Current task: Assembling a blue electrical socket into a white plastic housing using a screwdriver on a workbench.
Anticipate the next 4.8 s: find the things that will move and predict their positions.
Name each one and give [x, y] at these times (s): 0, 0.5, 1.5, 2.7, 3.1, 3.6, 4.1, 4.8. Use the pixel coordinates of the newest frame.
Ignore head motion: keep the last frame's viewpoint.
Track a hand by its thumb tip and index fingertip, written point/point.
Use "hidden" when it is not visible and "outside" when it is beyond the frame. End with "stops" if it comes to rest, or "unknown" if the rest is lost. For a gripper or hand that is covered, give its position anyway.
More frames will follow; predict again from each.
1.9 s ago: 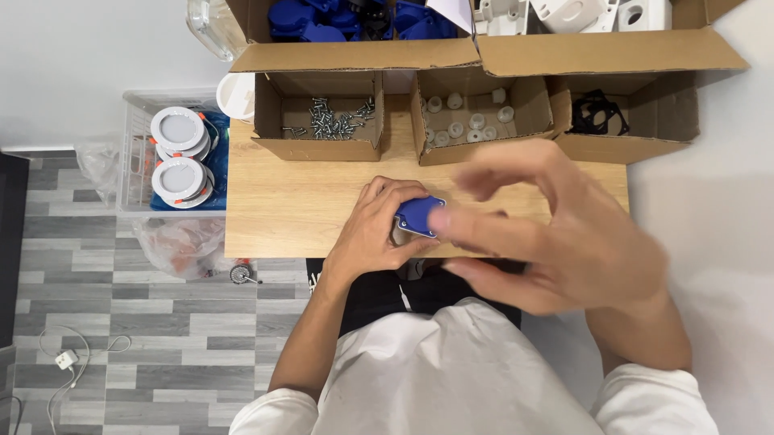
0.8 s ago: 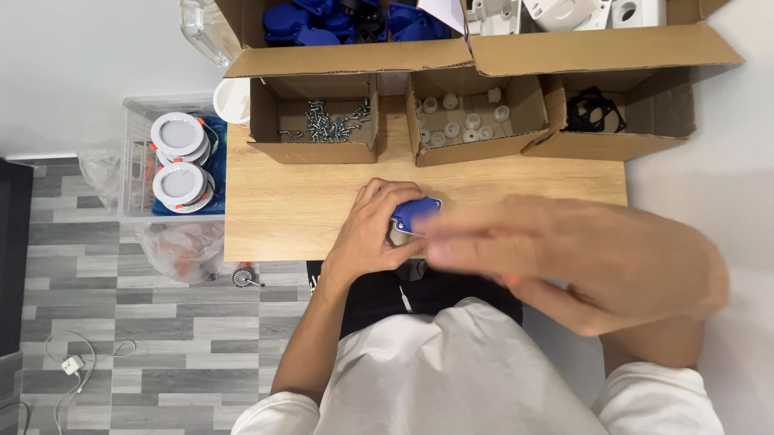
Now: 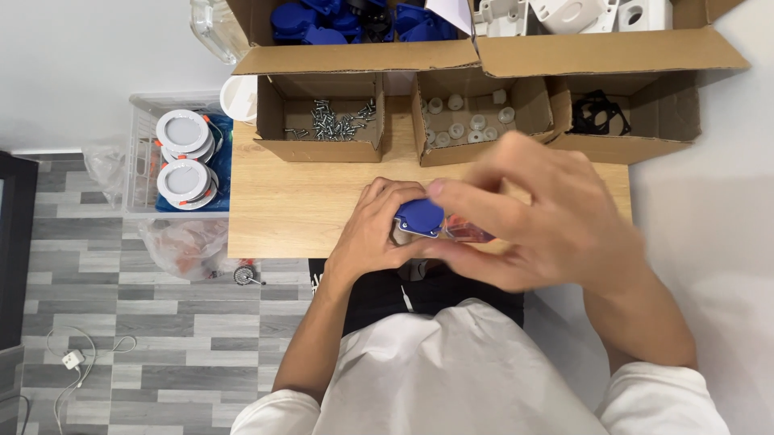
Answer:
orange-handled screwdriver: [461, 230] [460, 232] [464, 230] [473, 270] [480, 246] [490, 234] [488, 231] [539, 218]
right hand: [427, 243]/[436, 191] [460, 258]/[455, 209] [485, 225]/[442, 220] [423, 265]/[440, 217] [432, 231]/[428, 226] [440, 224]/[436, 224] [443, 229]/[441, 222] [503, 214]/[504, 219]

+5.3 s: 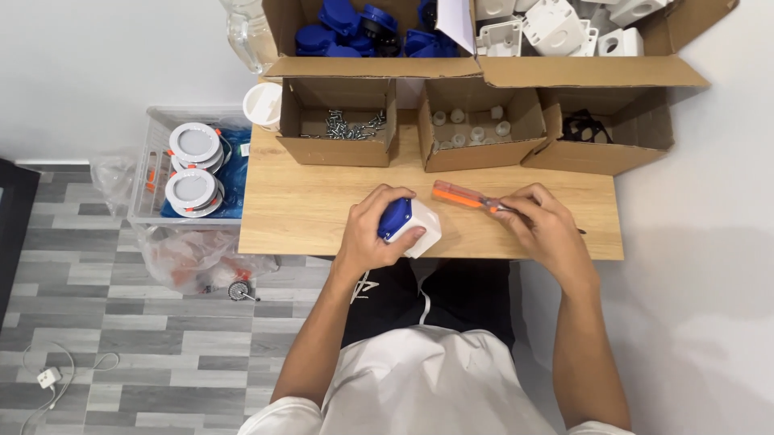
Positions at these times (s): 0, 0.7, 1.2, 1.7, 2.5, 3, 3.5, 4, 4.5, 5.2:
assembled blue socket in white housing: [409, 225] [417, 209] [428, 210] [431, 216] [427, 223] [430, 221] [432, 218] [434, 217] [434, 217] [429, 225]
orange-handled screwdriver: [486, 204] [467, 203] [486, 208] stops
left hand: [426, 230]/[415, 195] [427, 234]/[416, 194] [418, 232]/[433, 214] [434, 243]/[427, 190] [435, 249]/[430, 197] [431, 243]/[426, 192] [434, 251]/[427, 189] [435, 243]/[431, 200] [433, 249]/[426, 187] [434, 243]/[418, 177]
right hand: [499, 214]/[500, 205] [466, 214]/[467, 195] [439, 230]/[445, 174] [440, 242]/[444, 189] [437, 260]/[448, 183] [435, 248]/[448, 187] [443, 248]/[448, 196] [439, 237]/[444, 182] [437, 249]/[441, 209] [433, 251]/[433, 226]

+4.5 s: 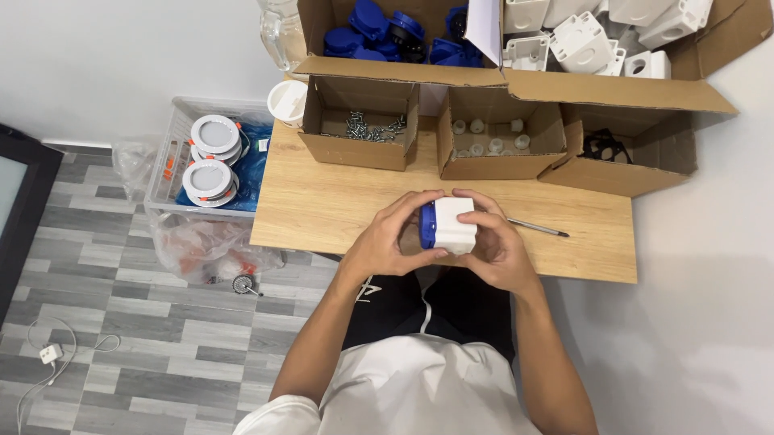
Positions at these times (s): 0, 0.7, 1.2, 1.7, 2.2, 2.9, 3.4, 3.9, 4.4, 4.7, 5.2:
assembled blue socket in white housing: [449, 225] [443, 232] [433, 235] [253, 147] [250, 186] [251, 149] stops
blue socket with black terminal block: hidden hidden hidden hidden hidden hidden hidden hidden [341, 15] [380, 220] [405, 222]
left hand: [446, 256]/[444, 193] [447, 250]/[437, 184] [443, 264]/[446, 195] [240, 156]/[232, 131] [264, 183]/[242, 176] [231, 20]/[225, 8] [400, 18]/outside [381, 13]/[389, 18] [338, 45]/outside [401, 247]/[390, 193] [427, 248]/[411, 198]
right hand: [449, 257]/[457, 217] [445, 258]/[447, 234] [444, 260]/[446, 220] [445, 278]/[446, 221] [447, 272]/[431, 237] [447, 270]/[431, 245] [451, 261]/[439, 238] stops

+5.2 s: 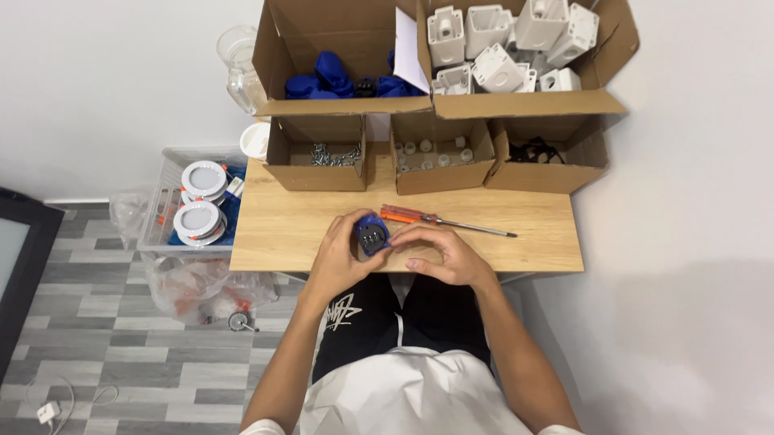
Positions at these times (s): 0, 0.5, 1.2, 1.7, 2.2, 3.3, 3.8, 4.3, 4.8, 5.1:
blue socket with black terminal block: [371, 236] [379, 241] [383, 244] [384, 245] [388, 247] [320, 220] stops
white plastic housing: [497, 69] [497, 69] [497, 69] [497, 69] [497, 69] [436, 206] [387, 235] [393, 238] stops
small white round grommet: hidden hidden hidden hidden hidden hidden hidden hidden [425, 150] [421, 172]
left hand: [389, 255]/[371, 211] [388, 254]/[375, 216] [386, 252]/[374, 220] [388, 252]/[374, 223] [387, 251]/[375, 221] [348, 243]/[328, 207] [396, 255]/[382, 216] stops
right hand: [405, 263]/[392, 245] [438, 205]/[438, 197] [416, 150]/[418, 145] [361, 94]/[363, 83] [455, 44]/[483, 40] [441, 244]/[428, 181] [419, 189]/[413, 160] [424, 147]/[435, 144] [418, 157]/[417, 154] [423, 187]/[413, 168]

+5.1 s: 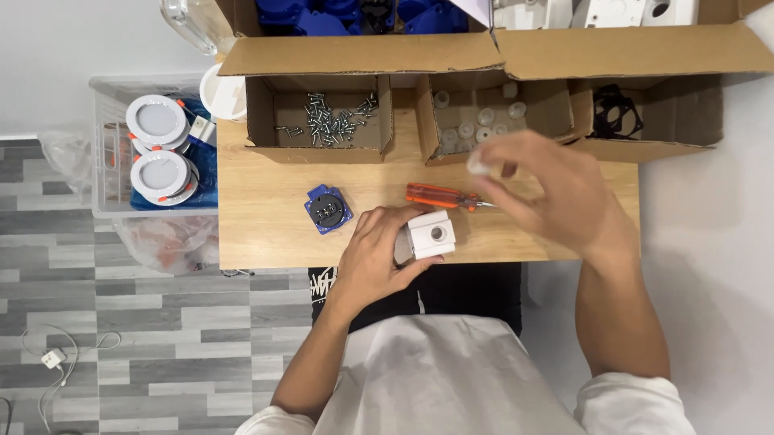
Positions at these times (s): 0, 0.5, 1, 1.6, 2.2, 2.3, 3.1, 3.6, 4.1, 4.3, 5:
orange-handled screwdriver: [475, 202] [475, 202] [475, 202] [475, 202] [475, 202] [475, 202] [475, 202] [475, 202] [475, 202] [506, 215] [639, 268]
small white round grommet: [478, 163] [437, 233] hidden hidden hidden hidden [439, 232] stops
left hand: [438, 258]/[420, 211] [438, 258]/[421, 211] [439, 258]/[421, 210] [438, 258]/[422, 212] [442, 260]/[424, 212] [442, 260]/[424, 211] [440, 273]/[429, 206] [354, 112]/[359, 105] [346, 128]/[350, 121] [341, 123]/[342, 121] [330, 131]/[341, 122]
right hand: [479, 182]/[473, 163] [449, 242]/[429, 237] [454, 237]/[436, 243] [421, 239]/[445, 228] [462, 237]/[440, 248] [451, 238]/[439, 242] [480, 206]/[477, 193] [467, 215]/[466, 189] [453, 217]/[449, 192] [458, 209]/[448, 194] [583, 256]/[647, 234]

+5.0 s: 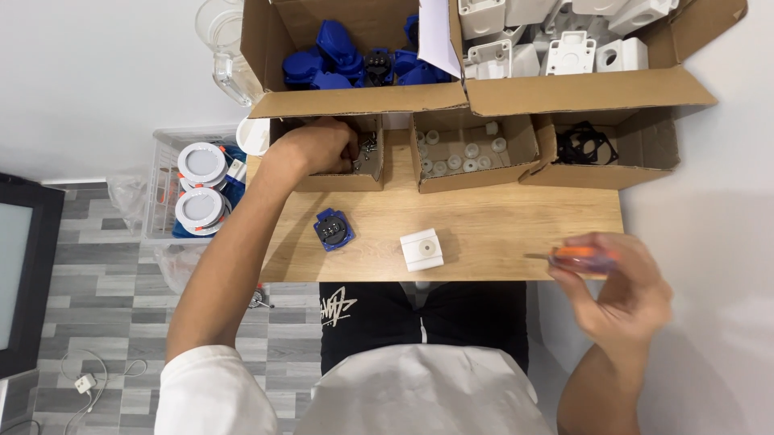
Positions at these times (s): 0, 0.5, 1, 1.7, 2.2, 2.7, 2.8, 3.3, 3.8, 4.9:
orange-handled screwdriver: [568, 257] [606, 288] [565, 264] [546, 262] [541, 274] [587, 260] [589, 249] [536, 235] [492, 220] [487, 214]
small metal screw: hidden [335, 155] [373, 244] [398, 249] [402, 264] [430, 242] [460, 197] [425, 208] [394, 212] [395, 211]
left hand: [341, 167]/[352, 160] [324, 149]/[329, 148] [371, 247]/[366, 239] [395, 254]/[388, 246] [399, 270]/[395, 266] [369, 267]/[359, 242] [346, 247]/[327, 219] [354, 247]/[333, 215] [362, 245]/[340, 213] [360, 246]/[341, 215]
right hand: [553, 265]/[597, 240] [612, 301]/[712, 300] [623, 284]/[674, 269] [596, 277]/[643, 262] [581, 282]/[637, 283] [648, 273]/[671, 260] [629, 272]/[659, 269] [564, 251]/[599, 245] [516, 233]/[521, 229] [596, 151]/[614, 124]

